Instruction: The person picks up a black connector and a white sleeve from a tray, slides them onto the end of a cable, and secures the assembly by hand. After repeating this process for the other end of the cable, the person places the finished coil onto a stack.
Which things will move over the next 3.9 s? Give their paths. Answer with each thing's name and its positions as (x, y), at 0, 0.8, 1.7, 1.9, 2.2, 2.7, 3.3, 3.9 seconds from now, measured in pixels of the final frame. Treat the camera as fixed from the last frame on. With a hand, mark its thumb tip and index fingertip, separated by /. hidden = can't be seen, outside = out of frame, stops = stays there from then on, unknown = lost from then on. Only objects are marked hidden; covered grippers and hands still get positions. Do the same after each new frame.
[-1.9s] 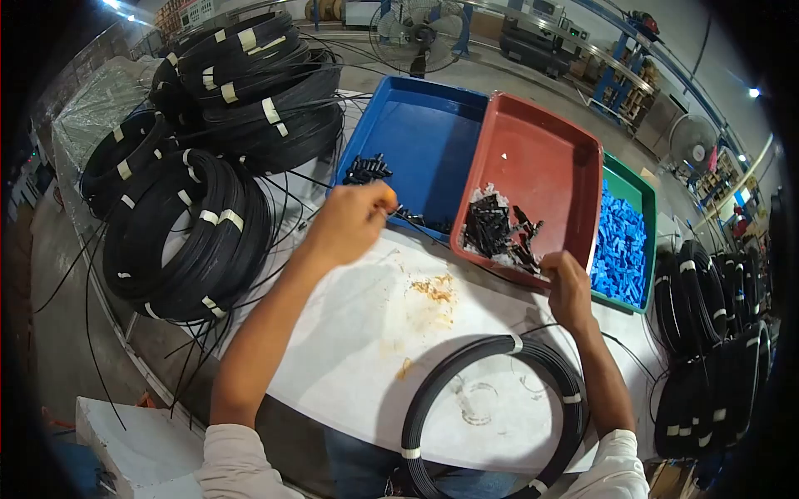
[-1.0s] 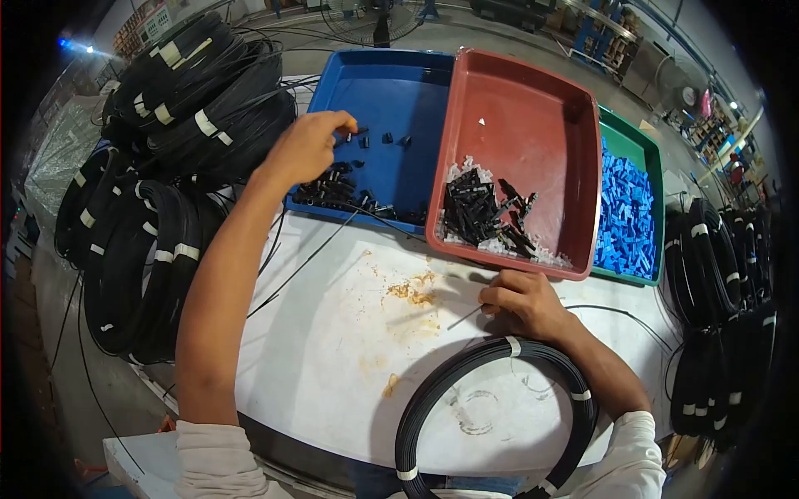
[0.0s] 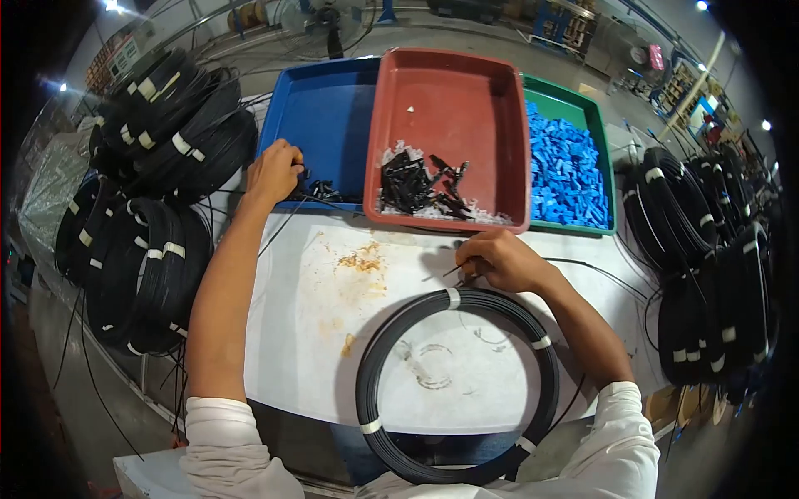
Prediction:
coiled black cable: (457, 384) (477, 398) (479, 398) (479, 398) (478, 397) (473, 395) (466, 390) (471, 375)
small black screw cap: (301, 172) (490, 225) (486, 241) (486, 242) (496, 253) (492, 249) hidden hidden
left hand: (300, 166)/(297, 160) (480, 235)/(482, 219) (477, 250)/(475, 237) (480, 252)/(475, 238) (487, 263)/(488, 245) (477, 252)/(475, 233) (404, 202)/(403, 194) (442, 179)/(440, 166)
right hand: (475, 268)/(463, 263) (519, 241)/(521, 229) (521, 256)/(518, 244) (520, 257)/(517, 247) (517, 258)/(515, 250) (501, 264)/(499, 245) (478, 279)/(469, 268) (482, 279)/(481, 269)

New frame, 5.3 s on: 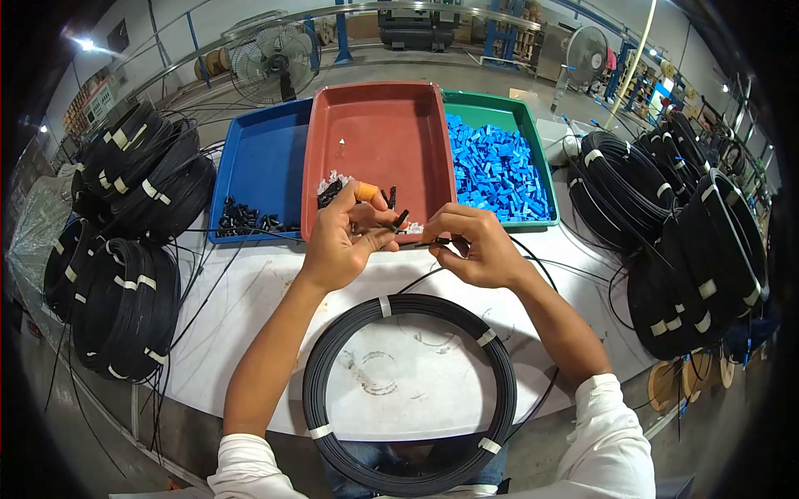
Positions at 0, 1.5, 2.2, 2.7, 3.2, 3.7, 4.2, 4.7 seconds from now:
black connector body: hidden hidden (383, 220) (392, 191) (398, 220) (395, 207) stops
left hand: (392, 232)/(378, 210) (377, 205)/(386, 200) (379, 224)/(385, 213) (395, 198)/(388, 169) (409, 237)/(399, 202) (411, 226)/(402, 189) (410, 225)/(402, 192) (416, 229)/(392, 193)
right hand: (438, 251)/(431, 241) (450, 233)/(445, 226) (460, 238)/(450, 232) (460, 234)/(453, 225) (435, 250)/(432, 239) (440, 246)/(435, 234) (442, 243)/(438, 234) (451, 243)/(442, 233)

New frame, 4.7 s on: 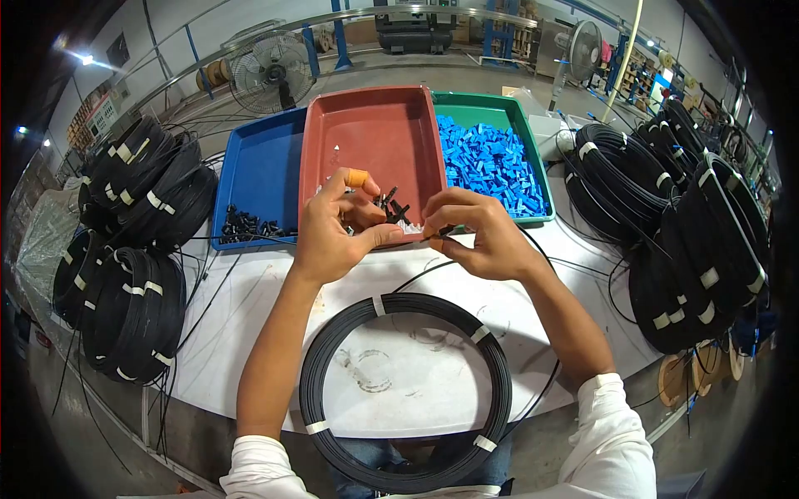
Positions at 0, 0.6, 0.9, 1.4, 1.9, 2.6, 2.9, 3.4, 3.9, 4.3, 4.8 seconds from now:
black connector body: (383, 212) (403, 231) (412, 234) (398, 236) (393, 229) (400, 235) (407, 238) (409, 240) (401, 240) (388, 239) (388, 237)
left hand: (400, 228)/(376, 194) (406, 240)/(399, 225) (406, 244)/(402, 234) (412, 239)/(399, 216) (412, 237)/(392, 212) (419, 242)/(381, 217) (428, 249)/(394, 203) (425, 246)/(383, 213) (420, 239)/(372, 218) (413, 239)/(360, 217) (399, 234)/(349, 212)
right hand: (436, 241)/(427, 231) (440, 234)/(436, 226) (439, 239)/(437, 234) (438, 243)/(434, 233) (440, 243)/(432, 229) (438, 252)/(437, 226) (445, 246)/(445, 230) (446, 254)/(442, 245) (445, 257)/(449, 252) (435, 263)/(428, 244) (442, 240)/(437, 233)

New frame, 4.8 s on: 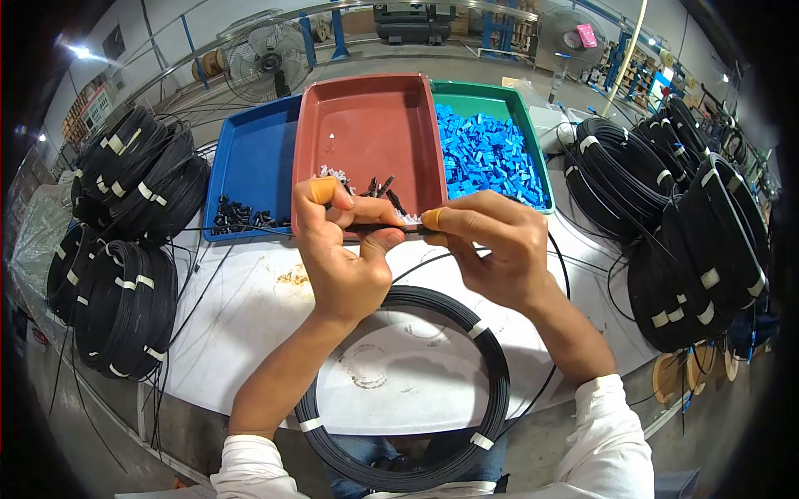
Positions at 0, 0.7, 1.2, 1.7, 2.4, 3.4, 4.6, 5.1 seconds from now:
coiled black cable: (402, 387) (401, 385) (399, 378) (389, 359) (398, 381) (396, 377) stops
black connector body: (385, 228) (390, 234) (345, 193) hidden hidden hidden hidden hidden
black connector body: hidden hidden hidden (383, 199) (404, 199) (416, 225) (415, 239) (408, 222)
left hand: (396, 225)/(343, 201) (411, 233)/(358, 208) (335, 197)/(338, 183) (377, 208)/(385, 194) (396, 208)/(396, 178) (398, 236)/(399, 199) (406, 244)/(405, 206) (420, 236)/(404, 188)
right hand: (442, 232)/(437, 225) (443, 245)/(437, 241) (454, 202)/(443, 187) (442, 200)/(442, 188) (440, 218)/(445, 212) (453, 226)/(450, 216) (448, 243)/(444, 233) (443, 237)/(438, 226)

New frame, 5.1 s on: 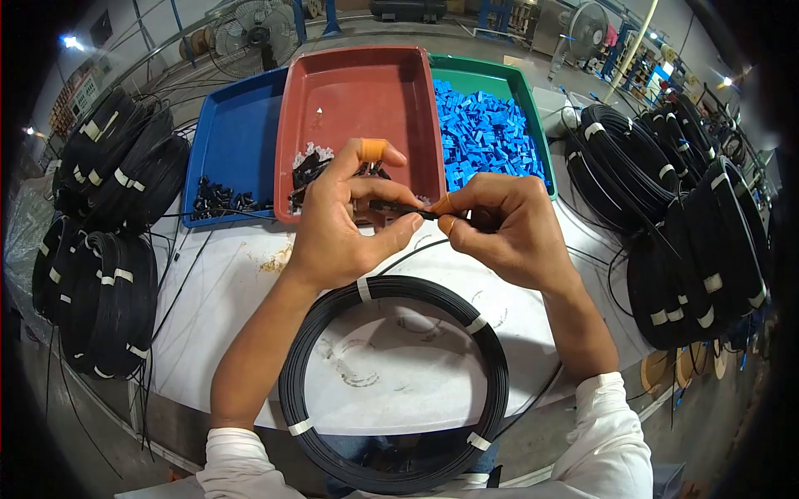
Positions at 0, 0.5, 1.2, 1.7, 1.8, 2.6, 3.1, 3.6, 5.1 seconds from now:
small black screw cap: hidden hidden hidden hidden hidden (392, 250) (388, 289) (390, 294) (402, 314)
black connector body: (406, 210) (394, 210) (400, 217) (410, 235) (410, 237) (377, 252) (380, 289) (379, 302) (393, 319)
left hand: (419, 226)/(401, 170) (417, 219)/(371, 175) (424, 226)/(383, 172) (404, 229)/(373, 208) (416, 236)/(387, 201) (369, 262)/(366, 249) (375, 309)/(367, 314) (374, 317)/(359, 335) (390, 331)/(373, 339)
right hand: (446, 228)/(440, 215) (453, 216)/(456, 200) (462, 213)/(464, 222) (468, 242)/(453, 229) (455, 240)/(462, 233) (427, 255)/(413, 251) (402, 293)/(397, 282) (409, 293)/(397, 280) (423, 317)/(409, 305)

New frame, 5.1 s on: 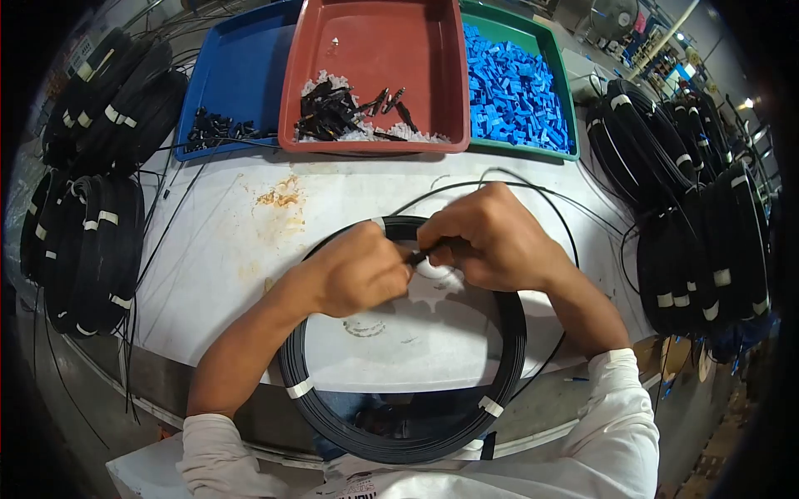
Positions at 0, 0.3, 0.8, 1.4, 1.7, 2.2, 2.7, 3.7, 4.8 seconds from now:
small black screw cap: (423, 254) (414, 245) (421, 261) (427, 273) (410, 243) (416, 246) (419, 251) (415, 239) (438, 175)
black connector body: (412, 259) (403, 249) (410, 266) (416, 276) (399, 249) (405, 250) (408, 256) (404, 245) (424, 172)
left hand: (408, 273)/(385, 282) (400, 264)/(376, 287) (403, 283)/(382, 282) (402, 293)/(383, 287) (395, 263)/(376, 287) (400, 269)/(379, 284) (402, 276)/(381, 282) (402, 259)/(386, 282) (376, 130)/(388, 127)
right hand: (446, 259)/(433, 243) (438, 250)/(434, 236) (446, 270)/(430, 253) (450, 281)/(437, 266) (432, 250)/(430, 234) (437, 249)/(427, 237) (442, 251)/(426, 238) (431, 243)/(430, 225) (468, 188)/(437, 175)

